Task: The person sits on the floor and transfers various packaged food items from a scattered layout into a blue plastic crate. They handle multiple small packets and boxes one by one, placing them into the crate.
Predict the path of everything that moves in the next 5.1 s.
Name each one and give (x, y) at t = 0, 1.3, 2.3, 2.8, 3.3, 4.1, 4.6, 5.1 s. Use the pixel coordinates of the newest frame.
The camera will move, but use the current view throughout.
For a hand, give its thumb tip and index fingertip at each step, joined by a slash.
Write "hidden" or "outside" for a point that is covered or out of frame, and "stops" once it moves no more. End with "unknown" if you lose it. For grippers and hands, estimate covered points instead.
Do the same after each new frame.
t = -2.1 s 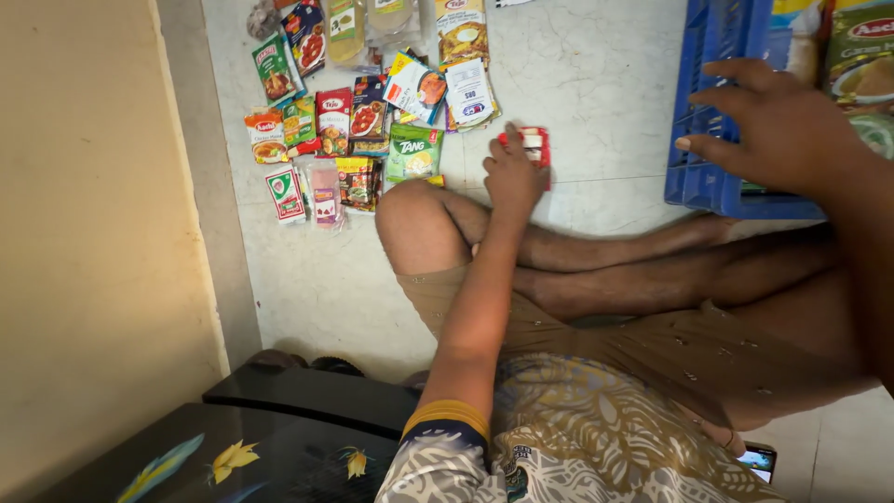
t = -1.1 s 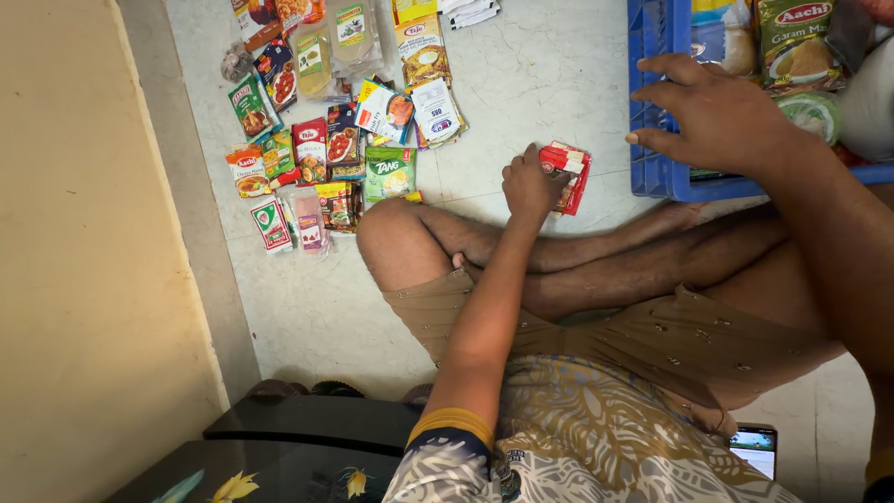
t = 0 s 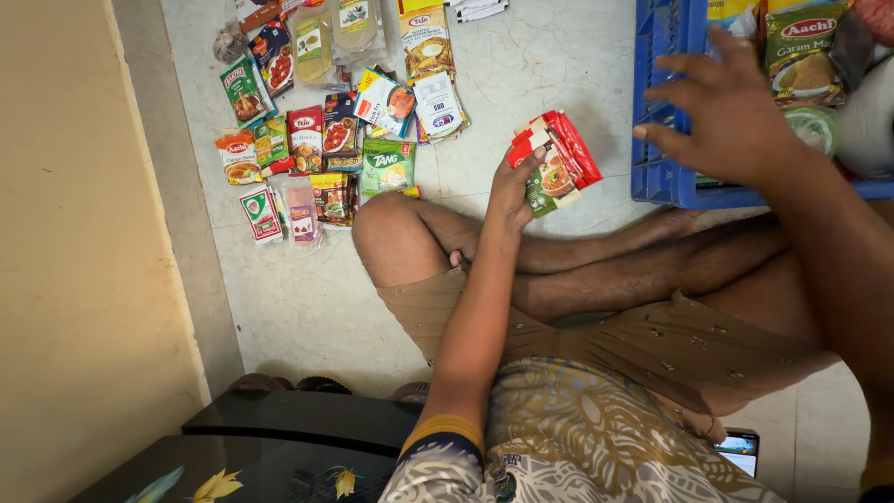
blue plastic crate: (775, 98) (775, 98) (775, 98) (775, 98) (797, 70) (728, 79) (806, 71) (792, 67)
green-fronted bunch of MTR spice packets: (553, 165) (583, 166) (529, 178) (554, 163) (490, 175) (476, 171) (469, 167) (598, 117)
bright red sachet: hidden (698, 85) (753, 59) (652, 100) stops
left hand: (541, 151)/(540, 138) (565, 145)/(578, 134) (510, 158)/(520, 149) (534, 147)/(539, 128) (467, 167)/(461, 145) (455, 160)/(454, 138) (445, 153)/(448, 129) (576, 98)/(584, 77)
right hand: (648, 136)/(655, 95) (701, 94)/(712, 76) (692, 136)/(692, 90) (678, 89)/(704, 58) (684, 84)/(721, 4) (607, 118)/(647, 14) (561, 144)/(598, 45) (648, 110)/(633, 91)

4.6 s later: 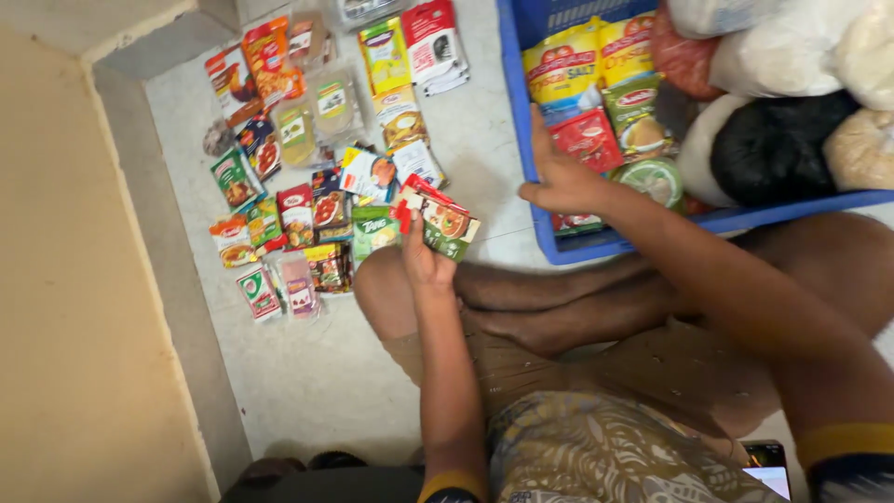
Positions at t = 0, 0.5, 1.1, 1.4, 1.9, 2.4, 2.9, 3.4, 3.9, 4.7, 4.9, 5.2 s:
green-fronted bunch of MTR spice packets: (440, 219) (550, 163) (580, 191) (461, 199) (458, 203) (461, 205) (521, 157) (529, 173) (469, 201) (561, 150) (601, 102) (651, 54)
red and cream MTR packet: hidden hidden (619, 144) (709, 50) (576, 92) (562, 103) hidden hidden hidden hidden hidden hidden
red MTR packet with bowl picture: hidden hidden hidden hidden hidden hidden hidden (565, 90) (589, 97) stops
left hand: (416, 210)/(416, 188) (523, 153)/(527, 134) (549, 166)/(573, 158) (424, 185)/(448, 167) (431, 191)/(443, 181) (427, 192)/(442, 181) (483, 132)/(507, 110) (485, 147)/(519, 126) (428, 185)/(462, 165) (504, 118)/(527, 108) (543, 72)/(561, 63) (583, 77)/(569, 53)
right hand: (519, 190)/(535, 104) (585, 156)/(571, 141) (626, 137)/(621, 132) (742, 45)/(742, 45) (596, 80)/(589, 68) (564, 125)/(557, 91) (554, 126)/(550, 128) (598, 77)/(588, 76) (609, 71)/(616, 69) (595, 81)/(595, 97) (586, 115)/(573, 108) (606, 66)/(602, 63)

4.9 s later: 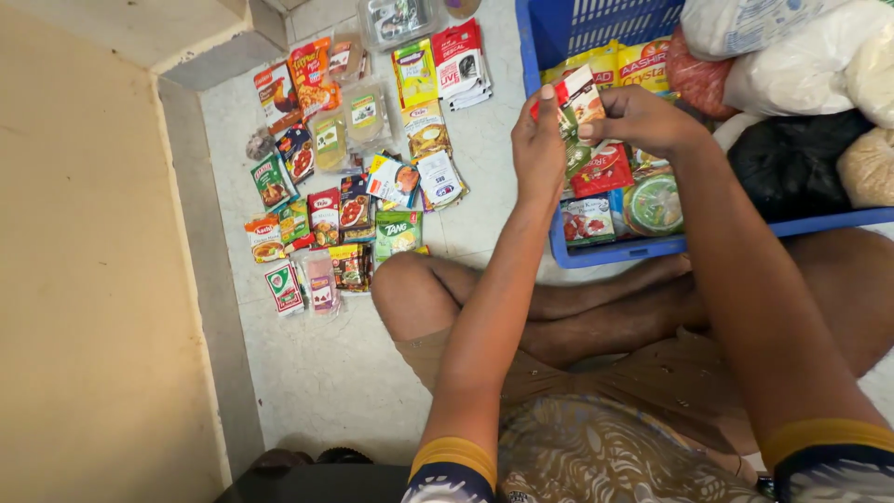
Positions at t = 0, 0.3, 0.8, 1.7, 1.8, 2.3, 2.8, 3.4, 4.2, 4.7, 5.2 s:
green-fronted bunch of MTR spice packets: (574, 112) (601, 75) (613, 66) (638, 64) (632, 67) (638, 53) stops
red MTR masala packet: hidden hidden hidden (563, 63) (561, 65) (569, 60) (592, 68) (611, 58) hidden hidden hidden
left hand: (544, 92)/(563, 85) (580, 97)/(570, 76) (585, 79)/(585, 73) (553, 85)/(555, 78) (552, 87)/(554, 76) (557, 83)/(560, 75) (570, 83)/(562, 71) (562, 86)/(543, 64) (566, 77)/(545, 58) (535, 114)/(527, 99) (437, 187)/(442, 188)
right hand: (586, 133)/(576, 126) (606, 88)/(603, 86) (622, 72)/(617, 75) (675, 60)/(680, 41) (675, 67)/(678, 49) (610, 123)/(632, 111) (606, 85)/(602, 75) (649, 65)/(651, 49) (612, 80)/(611, 68) (523, 213)/(525, 171) (531, 210)/(541, 173)

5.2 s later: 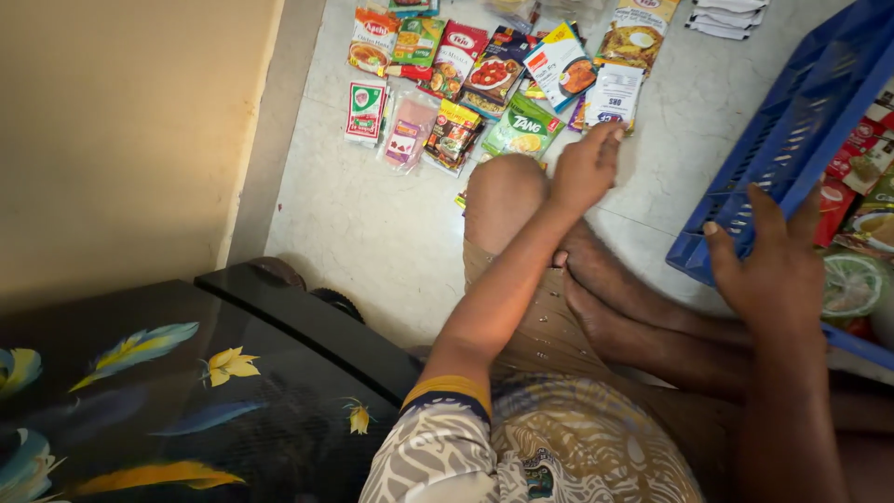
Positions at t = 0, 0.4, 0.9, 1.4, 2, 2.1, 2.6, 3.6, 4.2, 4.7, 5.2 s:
green Knorr soup packet: (418, 42) (418, 42) (418, 42) (418, 42) (418, 42) (418, 42) (414, 32) (828, 234) (812, 254) outside outside
green and cream MTR packet: hidden hidden hidden hidden hidden hidden hidden (881, 202) (799, 194) (646, 155) (643, 164)
brown and red MTR packet: hidden hidden hidden hidden hidden hidden hidden (749, 201) (713, 203) (602, 151) (602, 159)
left hand: (621, 136)/(619, 139) (651, 190)/(647, 185) (628, 143)/(626, 123) (414, 69)/(417, 71) (408, 40)/(386, 81) (413, 38)/(379, 74) (403, 39)/(403, 51) (748, 253)/(757, 223) (730, 225)/(741, 208) (620, 162)/(624, 146) (618, 166)/(623, 155)
right hand: (711, 230)/(757, 200) (710, 227)/(757, 196) (705, 227)/(753, 195) (707, 225)/(755, 194) (702, 221)/(750, 192) (702, 219)/(748, 187) (700, 216)/(744, 179) (817, 245)/(821, 221) (807, 259)/(797, 239) outside outside

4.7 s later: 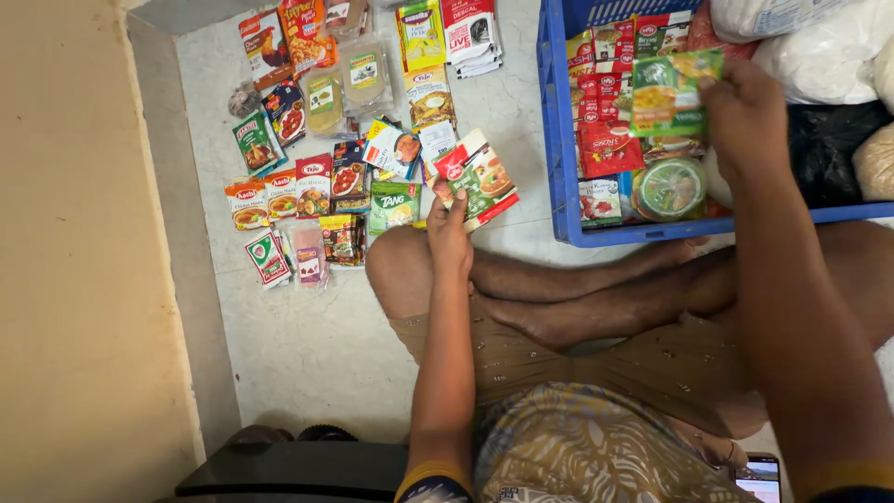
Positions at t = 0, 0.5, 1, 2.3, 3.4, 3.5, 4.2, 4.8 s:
green Knorr soup packet: (676, 92) (605, 39) (585, 53) stops
green and cream MTR packet: (476, 177) (486, 180) (485, 185) (656, 51) (616, 36) (616, 51) stops
brown and red MTR packet: (444, 193) (454, 194) (456, 199) (532, 189) (542, 188) (551, 189) (644, 126) (603, 201)
left hand: (462, 194)/(459, 179) (468, 193)/(468, 181) (470, 197)/(469, 187) (509, 192)/(515, 180) (514, 193)/(519, 178) (522, 192)/(532, 178) (547, 153)/(534, 133) (509, 186)/(499, 173)
right hand: (703, 85)/(695, 78) (632, 25)/(630, 14) (602, 71)/(597, 44) (674, 41)/(673, 46) (594, 71)/(611, 28) (620, 50)/(631, 23) (662, 131)/(665, 117) (628, 182)/(622, 153)

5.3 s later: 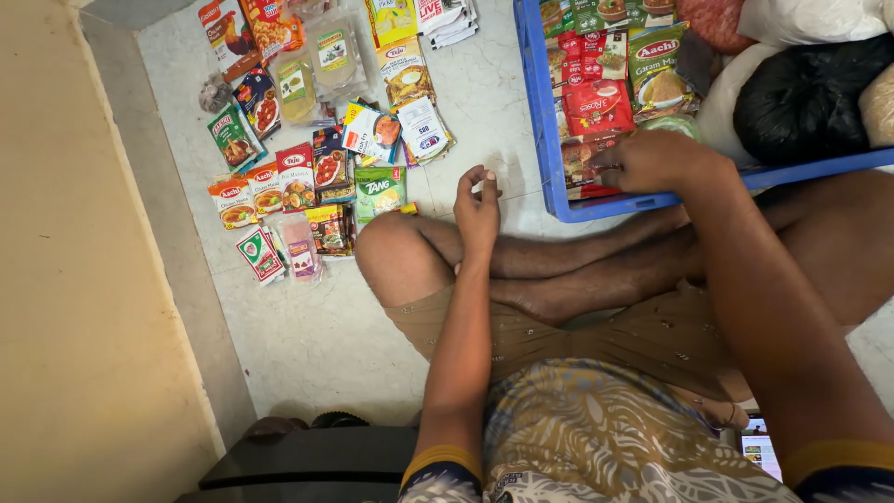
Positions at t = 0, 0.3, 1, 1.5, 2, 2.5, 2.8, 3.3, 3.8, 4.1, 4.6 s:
dark spice pouch: (697, 63) (697, 63) (700, 55) (738, 37) outside outside hidden hidden hidden hidden hidden
left hand: (491, 175)/(484, 169) (491, 175)/(485, 170) (489, 174)/(485, 169) (495, 170)/(491, 164) (490, 170)/(487, 165) (492, 170)/(487, 166) (491, 170)/(486, 164) (421, 153)/(399, 142) (370, 154)/(355, 147) (432, 147)/(412, 140) (462, 138)/(422, 109)
right hand: (604, 177)/(594, 162) (599, 145)/(607, 123) (725, 25)/(749, 34) (807, 38)/(807, 30) outside outside outside (527, 237)/(518, 208) (527, 221)/(531, 207) (523, 223)/(531, 211) (520, 224)/(523, 209)

